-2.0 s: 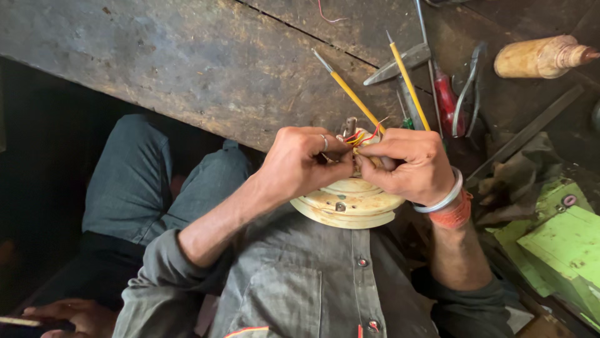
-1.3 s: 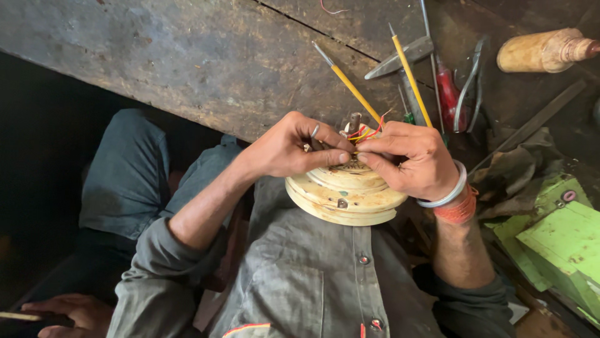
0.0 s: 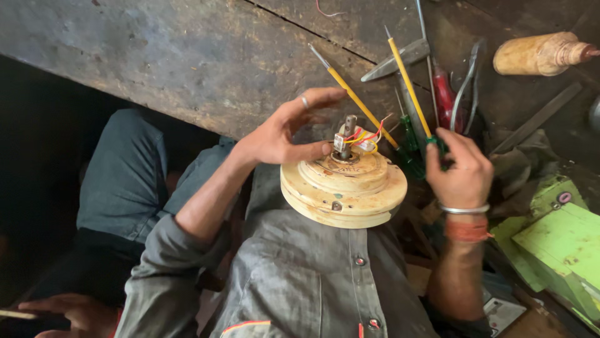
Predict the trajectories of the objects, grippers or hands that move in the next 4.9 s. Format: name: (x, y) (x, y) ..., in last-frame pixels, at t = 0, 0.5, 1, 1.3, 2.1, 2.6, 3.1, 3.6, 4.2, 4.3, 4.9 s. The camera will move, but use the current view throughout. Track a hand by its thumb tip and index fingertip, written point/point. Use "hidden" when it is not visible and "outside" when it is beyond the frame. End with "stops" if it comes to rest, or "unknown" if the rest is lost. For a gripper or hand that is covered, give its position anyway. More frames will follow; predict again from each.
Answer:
long yellow screwdriver with green handle: (413, 94) (456, 137) (451, 246) (433, 255) (419, 234) (431, 232) (458, 230) (439, 167) (407, 149) (406, 148) (402, 141)
left hand: (327, 146)/(340, 95) (347, 159)/(350, 128) (362, 161)/(360, 135) (358, 163)/(359, 135) (358, 163)/(353, 138) (356, 163)/(365, 133) (354, 159)/(353, 136) (339, 154)/(357, 130) (337, 154)/(351, 130) stops
right hand: (434, 143)/(442, 129) (478, 184)/(498, 184) (520, 289)/(528, 276) (505, 296)/(497, 274) (470, 286)/(540, 287) (458, 241)/(524, 239) (502, 256)/(550, 250) (402, 162)/(408, 151) (365, 156)/(368, 145) stops

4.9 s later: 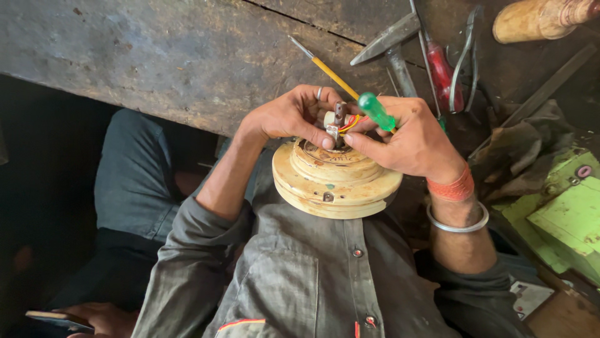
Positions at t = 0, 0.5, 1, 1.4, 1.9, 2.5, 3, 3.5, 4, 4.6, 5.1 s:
long yellow screwdriver with green handle: (387, 123) (379, 135) (503, 156) (500, 201) (539, 257) (433, 239) (410, 240) (409, 238) (416, 239) (443, 228) (468, 208)
left hand: (329, 144)/(341, 116) (330, 146)/(336, 119) (333, 149)/(381, 87) (333, 153)/(380, 113) (332, 156)/(378, 118) (344, 154)/(368, 125) (344, 151)/(366, 124) (346, 151)/(367, 124) (347, 151)/(368, 126) (347, 151)/(367, 126) (342, 153)/(367, 124)
right hand: (352, 139)/(354, 129) (346, 139)/(356, 130) (521, 167)/(527, 145) (522, 227)/(535, 214) (525, 282)/(548, 269) (490, 287)/(506, 268) (468, 299)/(471, 273) (443, 303)/(463, 296) (485, 292)/(453, 255) (527, 278)/(541, 239) (565, 279)/(572, 249)

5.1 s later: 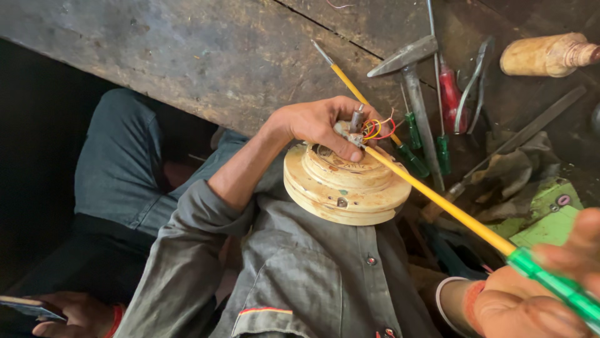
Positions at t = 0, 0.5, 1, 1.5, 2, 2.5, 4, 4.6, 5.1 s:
long yellow screwdriver with green handle: (473, 225) (472, 225) (472, 222) (470, 220) (458, 229) (459, 222) (467, 215) (456, 219) (477, 226)
left hand: (357, 161)/(382, 136) (356, 162)/(383, 138) (357, 162)/(383, 137) (356, 161)/(382, 137) (356, 163)/(383, 136) (356, 163)/(382, 137) (353, 163)/(384, 139) (352, 162)/(385, 137) (347, 157)/(381, 123)
right hand: (562, 298)/(568, 271) (555, 304)/(554, 279) (566, 276)/(553, 272) (566, 270)/(557, 261) (561, 276)/(561, 269) (551, 271)/(558, 265) (519, 260)/(548, 258) (507, 261)/(542, 253) (509, 254)/(555, 249)

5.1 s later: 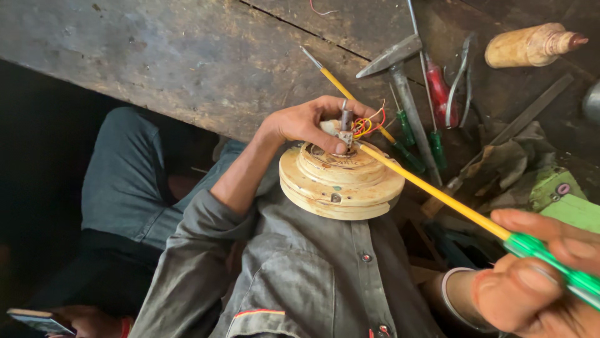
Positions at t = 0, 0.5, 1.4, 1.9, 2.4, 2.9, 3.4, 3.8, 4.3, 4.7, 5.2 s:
long yellow screwdriver with green handle: (472, 214) (417, 172) (390, 153) (433, 124) (429, 119) stops
left hand: (341, 154)/(373, 121) (336, 150)/(364, 122) (333, 149)/(371, 130) (368, 144)/(382, 115) (379, 139)/(386, 126) (386, 163)/(389, 137) (383, 154)/(392, 150) (382, 155)/(395, 151) stops
right hand: (502, 237)/(545, 228) (396, 170)/(407, 157) (364, 149)/(368, 139) (408, 91)/(425, 82) (404, 130)/(402, 121) (408, 146)/(403, 138) (420, 145)/(423, 139) (407, 159)/(409, 151) (420, 158)/(428, 153) (406, 154)/(410, 143) (415, 156)/(425, 146)

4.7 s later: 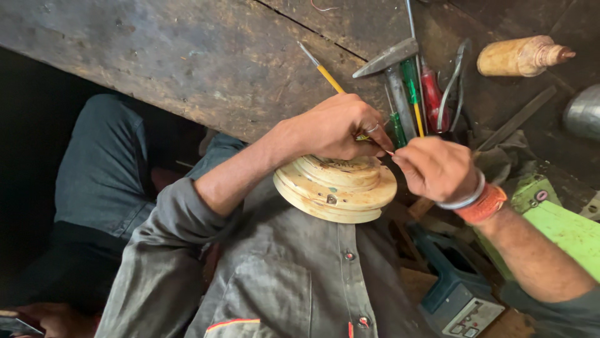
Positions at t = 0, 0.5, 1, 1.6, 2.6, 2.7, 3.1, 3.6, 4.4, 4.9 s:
metal cutting pliers: (456, 83) (456, 83) (456, 83) (455, 79) (418, 166) (417, 165) (417, 167) (455, 128) (474, 90) (474, 90)
left hand: (377, 155)/(390, 151) (377, 154)/(392, 150) (376, 152)/(392, 148) (389, 153)/(397, 144) (394, 147)/(398, 139) (393, 147)/(397, 139) (390, 147)/(395, 140) (384, 133)/(402, 108) (357, 142)/(371, 125) (358, 140)/(364, 126)
right hand: (398, 156)/(403, 145) (408, 158)/(419, 149) (408, 152)/(424, 130) (431, 116)/(451, 102) (427, 179)/(415, 151) (427, 177)/(419, 153) (425, 170)/(414, 165) (447, 141)/(455, 129) (369, 135)/(374, 125) (370, 138)/(378, 133)

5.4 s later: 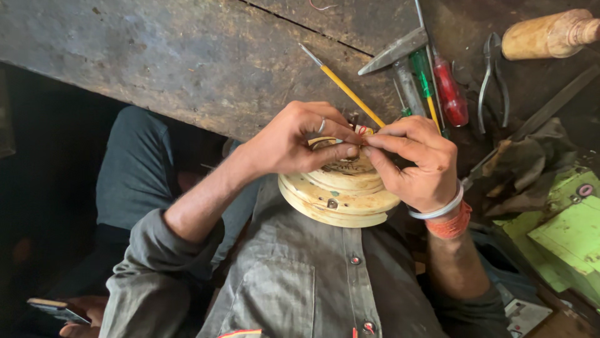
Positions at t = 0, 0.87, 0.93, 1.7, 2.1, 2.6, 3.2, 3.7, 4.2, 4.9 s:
long yellow screwdriver with green handle: (434, 114) (434, 114) (434, 114) (438, 116) (433, 118) (430, 129) (438, 256) (429, 258) (427, 260) (412, 253)
left hand: (352, 155)/(361, 141) (353, 156)/(360, 144) (355, 159)/(361, 145) (350, 155)/(365, 120) (349, 153)/(363, 119) (343, 159)/(364, 116) (345, 159)/(364, 114) (345, 160)/(364, 114) (344, 160)/(365, 114) (336, 157)/(364, 114)
right hand: (370, 147)/(372, 137) (370, 156)/(371, 146) (371, 158)/(373, 147) (440, 123)/(448, 115) (429, 118)/(434, 115) (424, 128)/(436, 120) (436, 237)/(472, 254) (426, 243)/(467, 261) (422, 241)/(464, 259) (408, 224)/(459, 230)

